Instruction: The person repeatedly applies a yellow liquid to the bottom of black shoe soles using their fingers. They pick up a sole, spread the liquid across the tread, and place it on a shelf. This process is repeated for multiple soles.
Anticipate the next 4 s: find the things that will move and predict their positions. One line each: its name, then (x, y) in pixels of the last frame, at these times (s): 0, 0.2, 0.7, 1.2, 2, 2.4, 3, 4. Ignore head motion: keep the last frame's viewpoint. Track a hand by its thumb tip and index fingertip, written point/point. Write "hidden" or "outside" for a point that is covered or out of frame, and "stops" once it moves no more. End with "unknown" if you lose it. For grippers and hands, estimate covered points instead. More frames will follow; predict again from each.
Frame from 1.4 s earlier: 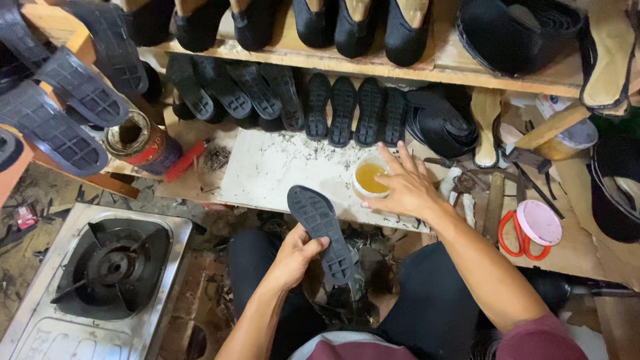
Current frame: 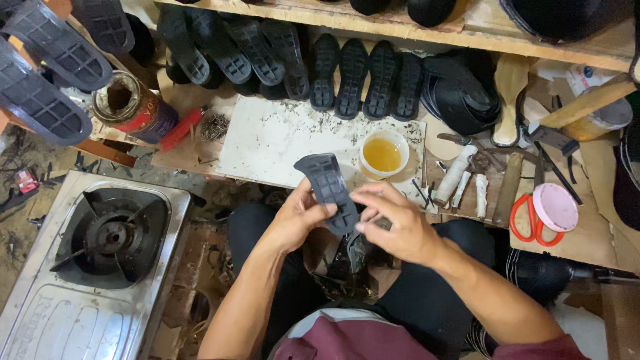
black rubber shoe sole: (327, 188) (328, 194) (333, 190) (325, 170) (347, 209) (346, 211) (334, 210) (335, 203)
left hand: (331, 208)/(332, 179) (333, 209)/(334, 182) (336, 202)/(339, 174) (335, 187)/(328, 159) (276, 206)/(321, 213) (344, 221)/(346, 200) (334, 212)/(330, 182) (335, 202)/(334, 186)
right hand: (363, 228)/(355, 199) (384, 185)/(389, 163) (368, 227)/(348, 211) (375, 211)/(349, 204) (408, 187)/(429, 114) (368, 173)/(373, 150) (381, 187)/(378, 179) (371, 207)/(352, 209)

